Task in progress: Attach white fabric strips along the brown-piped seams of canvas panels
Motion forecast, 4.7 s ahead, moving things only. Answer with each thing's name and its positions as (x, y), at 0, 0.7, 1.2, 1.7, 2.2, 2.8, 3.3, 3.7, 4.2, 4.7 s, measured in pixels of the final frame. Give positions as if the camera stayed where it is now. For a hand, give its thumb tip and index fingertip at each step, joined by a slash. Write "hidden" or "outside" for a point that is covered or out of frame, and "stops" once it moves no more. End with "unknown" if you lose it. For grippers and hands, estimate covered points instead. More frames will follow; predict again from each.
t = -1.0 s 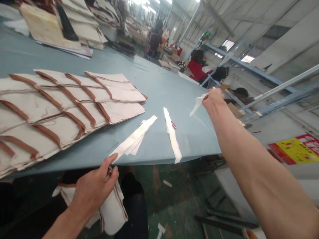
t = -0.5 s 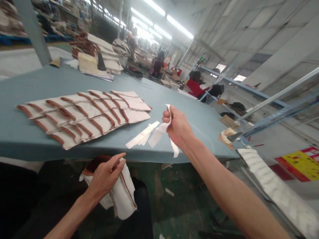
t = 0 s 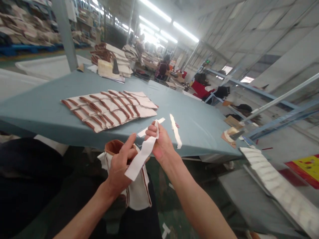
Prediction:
canvas panel with brown piping: (136, 185) (136, 185) (136, 185) (136, 185) (90, 224) (104, 218) (116, 218) (117, 210) (112, 206) (109, 201)
white fabric strip: (144, 153) (146, 182) (138, 205) (139, 182) (119, 193) (116, 196) (124, 197) (125, 197) (123, 194) (121, 192)
left hand: (142, 153)/(135, 135) (139, 182)/(140, 191) (139, 191)/(143, 200) (141, 188)/(138, 188) (87, 197)/(76, 214) (104, 189)/(96, 212) (123, 188)/(109, 213) (124, 186)/(110, 210) (121, 185)/(105, 210) (119, 183)/(105, 209)
right hand: (151, 119)/(156, 125) (160, 149)/(157, 161) (149, 203)/(149, 193) (142, 187)/(142, 190) (121, 188)/(122, 199) (118, 195)/(118, 206) (125, 198)/(128, 205) (126, 196)/(130, 205) (125, 191)/(128, 200) (122, 189)/(125, 199)

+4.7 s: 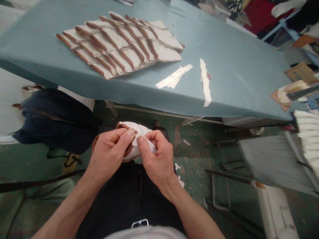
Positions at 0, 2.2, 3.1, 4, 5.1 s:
canvas panel with brown piping: (132, 145) (134, 153) (153, 179) (151, 164) (151, 168)
white fabric strip: (138, 139) (141, 156) (139, 171) (146, 164) (140, 164)
left hand: (135, 132)/(125, 151) (135, 141)/(140, 146) (136, 147)/(142, 145) (136, 145)/(146, 143) (146, 144)/(127, 159)
right hand: (139, 137)/(144, 145) (137, 137)/(144, 146) (146, 147)/(153, 148) (151, 144)/(155, 148) (147, 145)/(152, 150)

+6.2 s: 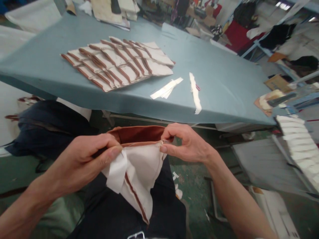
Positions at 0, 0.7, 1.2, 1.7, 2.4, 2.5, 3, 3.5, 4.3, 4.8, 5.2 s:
canvas panel with brown piping: (141, 169) (160, 178) (150, 177) (146, 179) (135, 156) (132, 150) (139, 162) (150, 140) (144, 112) (148, 114) (153, 114)
white fabric strip: (117, 173) hidden hidden hidden hidden hidden (111, 134) hidden hidden hidden (132, 98)
left hand: (118, 148)/(111, 161) (148, 140)/(154, 151) (151, 145)/(149, 157) (152, 149)/(143, 158) (133, 129)/(129, 144) (132, 129)/(132, 142) (136, 133)/(130, 149) (147, 125)/(143, 136) (145, 106)/(144, 112) (145, 104)/(142, 105) (152, 95)/(150, 95)
right hand: (153, 149)/(165, 147) (159, 157)/(169, 148) (149, 152)/(161, 145) (144, 151)/(157, 147) (125, 128)/(140, 132) (124, 134)/(140, 138) (130, 147)/(146, 147) (143, 130)/(150, 135) (151, 100)/(154, 96) (157, 92)/(156, 97) (157, 91)/(158, 95)

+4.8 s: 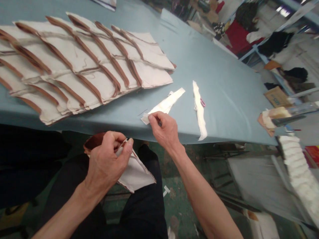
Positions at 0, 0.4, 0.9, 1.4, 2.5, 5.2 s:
white fabric strip: (162, 106) (166, 105) (167, 104) (167, 105) (168, 105) (235, 62)
left hand: (128, 141)/(124, 140) (141, 128)/(138, 122) (145, 126)/(144, 117) (144, 125)/(142, 116) (144, 130)/(144, 121) (151, 121)/(151, 117)
right hand: (150, 116)/(149, 122) (151, 115)/(151, 119) (147, 119)/(152, 122) (145, 119)/(153, 124) (157, 113)/(158, 118) (285, 20)/(274, 23)

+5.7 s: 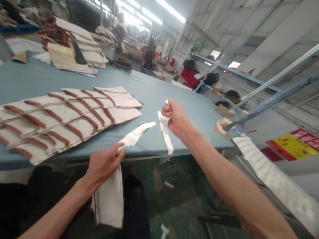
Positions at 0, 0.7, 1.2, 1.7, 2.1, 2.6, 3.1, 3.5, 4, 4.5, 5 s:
canvas panel with brown piping: (109, 198) (109, 198) (109, 198) (109, 198) (109, 198) outside outside outside outside outside outside
white fabric strip: (76, 177) (76, 177) hidden hidden hidden hidden (53, 220) (61, 213) outside outside outside
white fabric strip: (163, 119) outside outside outside outside outside outside outside outside outside outside
left hand: (123, 150)/(123, 145) outside/(100, 207) outside outside outside outside outside outside outside outside outside
right hand: (166, 95)/(169, 105) (118, 154)/(127, 172) (120, 182)/(120, 192) outside outside outside outside outside outside outside outside

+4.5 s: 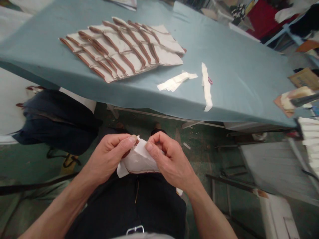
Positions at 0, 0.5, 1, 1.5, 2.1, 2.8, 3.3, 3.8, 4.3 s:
canvas panel with brown piping: (138, 161) (135, 160) (131, 160) (130, 161) (133, 163) (130, 166) stops
white fabric strip: (122, 170) (119, 169) (115, 172) (112, 172) (114, 176) (112, 180) (109, 176) stops
white fabric strip: (141, 148) (137, 146) (132, 147) (130, 147) (133, 150) (130, 150) (129, 150) (129, 151) (128, 153)
left hand: (138, 140)/(130, 156) (133, 139)/(125, 155) (132, 138)/(123, 157) (125, 133)/(128, 154) (130, 144)/(131, 155) (131, 146)/(124, 157) (126, 143)/(124, 158) (125, 145)/(125, 158) (123, 143)/(125, 158)
right hand: (142, 145)/(148, 152) (140, 143)/(145, 150) (133, 143)/(142, 150) (132, 143)/(141, 150) (128, 145)/(141, 151) (127, 147)/(140, 153) (127, 146)/(139, 152) (127, 145)/(139, 152) (125, 147)/(138, 153)

